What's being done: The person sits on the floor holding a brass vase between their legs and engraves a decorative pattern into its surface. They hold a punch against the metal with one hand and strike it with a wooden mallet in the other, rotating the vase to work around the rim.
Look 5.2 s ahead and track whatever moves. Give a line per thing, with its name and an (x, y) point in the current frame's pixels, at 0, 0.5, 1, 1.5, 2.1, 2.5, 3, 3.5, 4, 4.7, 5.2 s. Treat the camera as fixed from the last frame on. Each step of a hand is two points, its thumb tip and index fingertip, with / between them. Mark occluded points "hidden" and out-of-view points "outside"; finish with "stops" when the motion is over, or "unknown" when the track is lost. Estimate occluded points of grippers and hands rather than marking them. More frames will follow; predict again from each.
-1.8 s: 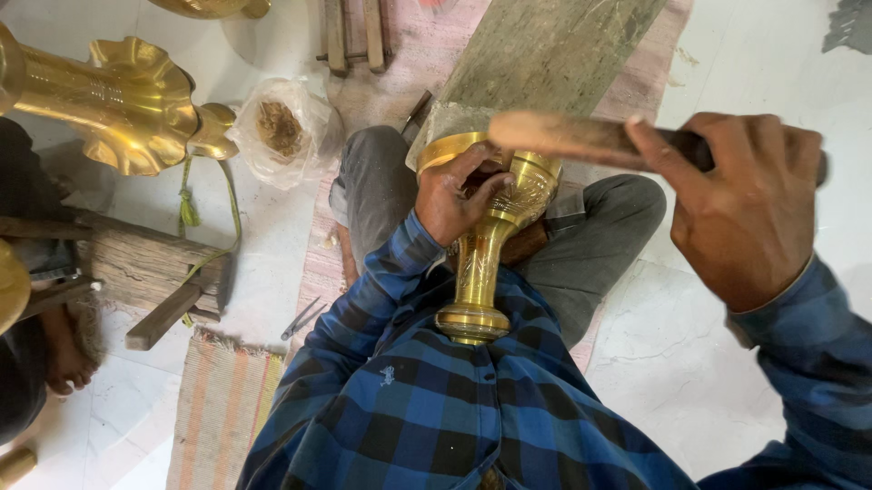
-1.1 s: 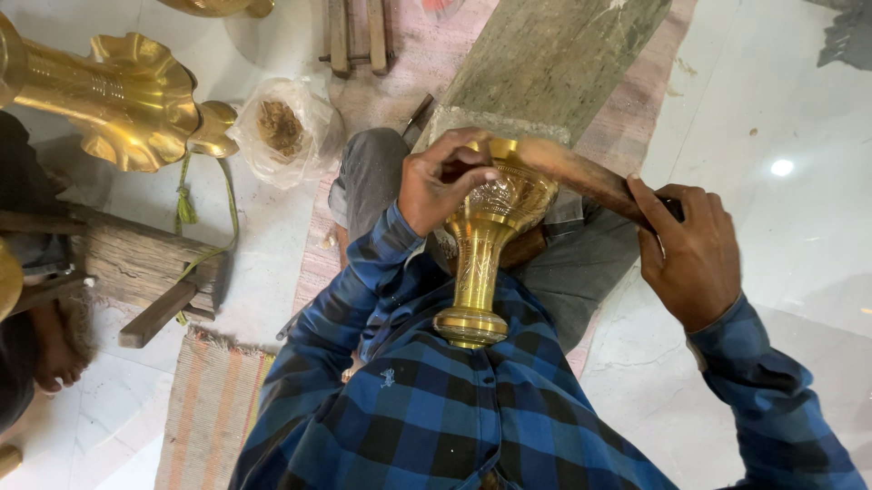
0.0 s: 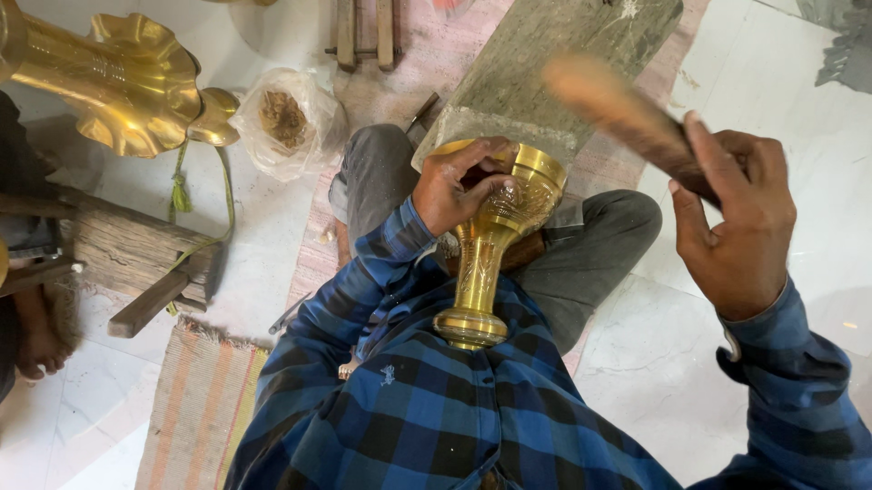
flat wooden mallet: (646, 132) (627, 166) (612, 139) (628, 103) (701, 83) (655, 146) (646, 127) (652, 150) (680, 98) (639, 155) (589, 218)
small metal punch: (508, 161) (506, 151) (507, 134) (519, 138) (525, 145) (517, 142) (526, 143) (528, 151) (521, 146) (519, 149) (469, 143)
left hand: (508, 182)/(508, 141) (508, 172)/(513, 131) (506, 161)/(506, 113) (514, 165)/(526, 114) (514, 168)/(534, 124) (513, 166)/(522, 119) (516, 168)/(531, 122) (519, 175)/(539, 137) (517, 169)/(528, 127) (517, 167)/(533, 137) (476, 154)/(470, 118)
right hand: (675, 186)/(691, 119) (676, 206)/(663, 167) (677, 181)/(649, 138) (684, 147)/(670, 79) (673, 173)/(711, 113) (684, 166)/(657, 125) (694, 159)/(665, 114) (696, 174)/(668, 135) (676, 175)/(710, 109) (682, 199)/(671, 153) (597, 262)/(614, 223)

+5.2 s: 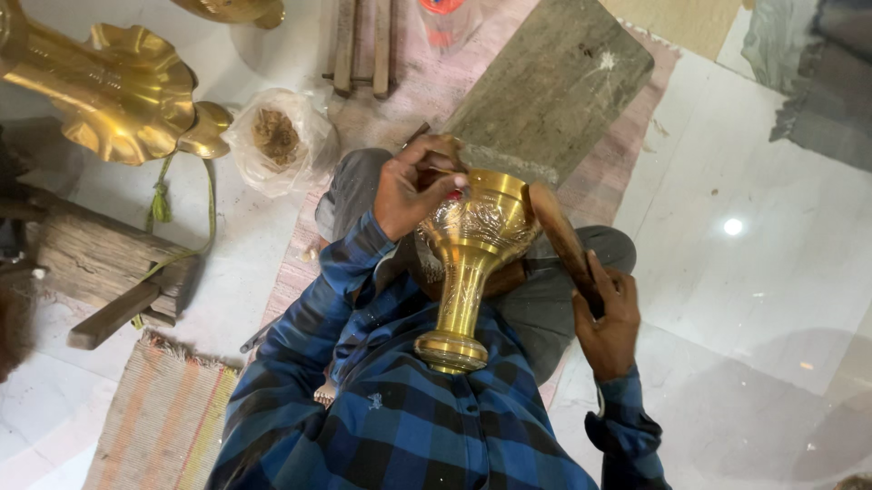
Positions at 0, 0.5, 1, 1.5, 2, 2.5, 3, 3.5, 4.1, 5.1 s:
flat wooden mallet: (568, 249) (594, 214) (575, 138) (579, 124) (585, 122) (583, 125) (590, 121) (585, 124) (565, 94) (524, 103)
small metal punch: (456, 170) (484, 160) (487, 164) (489, 158) (486, 158) (487, 163) (485, 164) (483, 168) (479, 176) (469, 187)
left hand: (463, 181)/(458, 147) (484, 181)/(486, 136) (487, 181)/(489, 139) (490, 181)/(488, 138) (490, 182)/(483, 141) (494, 186)/(484, 146) (491, 188)/(482, 148) (490, 191)/(479, 154) (486, 195)/(476, 158) (478, 202)/(463, 168)
right hand: (575, 293)/(592, 255) (639, 250)/(619, 208) (640, 172)/(600, 124) (635, 155)/(591, 105) (633, 147)/(587, 102) (632, 150)/(581, 105) (634, 146)/(589, 102) (632, 142)/(577, 103) (610, 156)/(599, 83) (597, 157)/(570, 87)

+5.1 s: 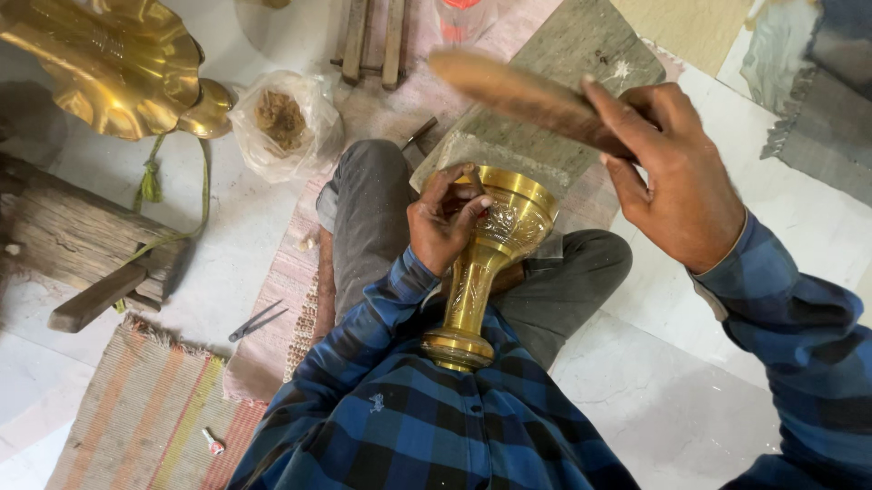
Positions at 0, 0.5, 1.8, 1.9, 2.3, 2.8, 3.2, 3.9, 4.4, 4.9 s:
flat wooden mallet: (548, 106) (528, 131) (509, 152) (587, 161) (499, 161) (491, 173) (585, 182) (526, 195) (513, 209) (500, 218)
small metal punch: (477, 185) (473, 192) (461, 204) (460, 205) (461, 207) (460, 210) (459, 216) hidden hidden hidden
left hand: (484, 201)/(472, 167) (483, 207)/(468, 175) (476, 214)/(453, 186) (476, 212)/(455, 193) (473, 214)/(455, 193) (472, 217)/(457, 196) (471, 217)/(461, 203) (471, 225)/(466, 210) (468, 227)/(462, 215) (464, 234)/(466, 221)
right hand: (614, 164)/(597, 94) (590, 178)/(568, 113) (592, 185)/(546, 129) (596, 177)/(541, 144) (577, 197)/(536, 145) (574, 207)/(534, 157) (579, 195)/(532, 160) (584, 216)/(535, 185) (578, 232)/(530, 200) (576, 244)/(525, 214)

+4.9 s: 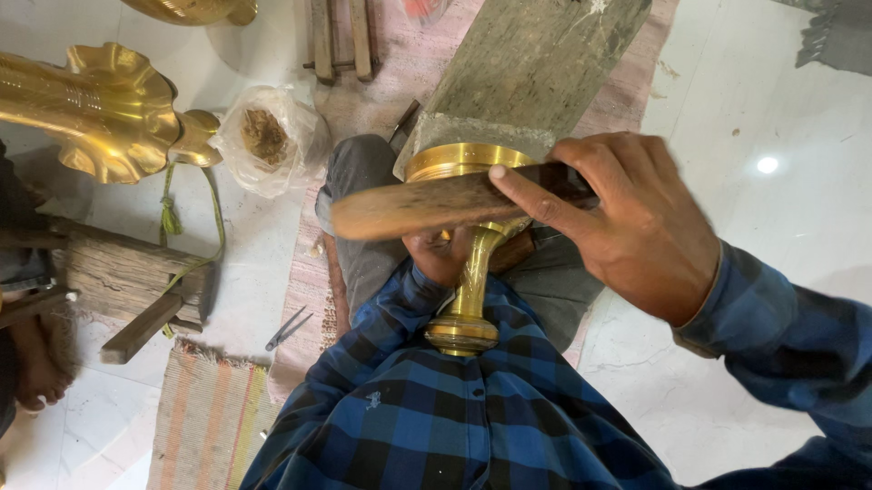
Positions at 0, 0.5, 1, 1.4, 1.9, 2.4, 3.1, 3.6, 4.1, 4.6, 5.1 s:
flat wooden mallet: (477, 196) (480, 211) (476, 228) (568, 204) (577, 203) (585, 200) (529, 209) (526, 224) (529, 235) (572, 220) (665, 206)
left hand: (465, 215)/(464, 201) (470, 215)/(465, 198) (469, 220)/(474, 203) (465, 217)/(466, 202) (469, 218)/(464, 200) (472, 210)/(468, 193) (472, 217)/(468, 202) (478, 219)/(473, 205) (481, 215)/(479, 199) (488, 216)/(482, 204) (464, 203)/(448, 186)
right hand: (563, 209)/(501, 187) (564, 225)/(513, 197) (555, 243)/(506, 217) (578, 212)/(532, 184) (585, 206)/(535, 182) (594, 211)/(548, 181) (595, 225)/(563, 197) (600, 234)/(576, 205) (610, 246)/(577, 218) (632, 231)/(588, 201) (648, 231)/(702, 193)

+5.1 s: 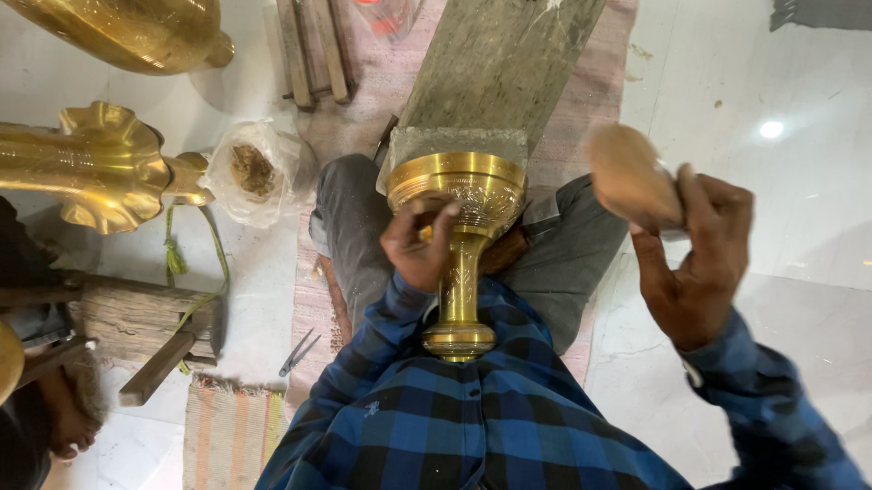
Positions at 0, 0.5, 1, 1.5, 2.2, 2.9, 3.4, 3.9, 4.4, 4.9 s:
flat wooden mallet: (649, 188) (550, 217) (551, 194) (547, 184) (553, 182) (562, 161) (646, 98) (542, 95) (442, 93) (465, 83)
small metal punch: (439, 208) (372, 199) (393, 185) (386, 180) (383, 192) (386, 204) (411, 183) (436, 171) stops
left hand: (451, 210)/(434, 196) (361, 196)/(349, 193) (393, 177)/(389, 168) (392, 182)/(392, 186) (386, 188)/(388, 191) (389, 197)/(399, 207) (409, 180)/(412, 173) (454, 175)/(426, 157) stops
right hand: (637, 215)/(681, 170) (537, 222)/(535, 210) (535, 191)/(523, 186) (526, 186)/(513, 177) (529, 172)/(523, 155) (528, 166)/(530, 158) (625, 163)/(630, 132) (636, 97)/(560, 63) (519, 96)/(428, 76) (504, 80)/(430, 93)

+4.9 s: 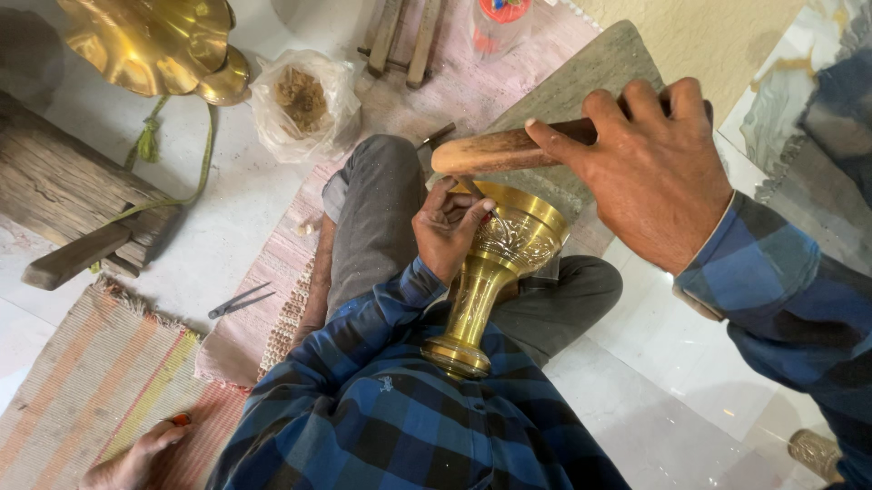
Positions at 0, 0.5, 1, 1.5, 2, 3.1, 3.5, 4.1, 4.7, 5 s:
flat wooden mallet: (565, 139) (575, 141) (576, 149) (579, 153) (558, 146) (581, 167) (574, 132) (589, 177) (578, 166) (594, 160)
small metal punch: (471, 189) (476, 187) (477, 188) (480, 188) (481, 185) (486, 191) (486, 191) (488, 195) (491, 197) (494, 200)
left hand: (486, 203)/(462, 172) (487, 202)/(468, 169) (487, 201)/(470, 171) (488, 203)/(472, 170) (490, 205)/(479, 167) (491, 208)/(484, 172) (492, 210)/(485, 171) (495, 210)/(484, 178) (495, 216)/(491, 179) (497, 219)/(493, 183)
right hand: (598, 154)/(532, 130) (614, 158)/(551, 127) (618, 176)/(568, 126) (622, 179)/(578, 121) (625, 179)/(594, 118) (633, 201)/(595, 149) (628, 203)/(613, 135) (648, 207)/(606, 158) (636, 217)/(617, 161) (636, 233)/(624, 173)

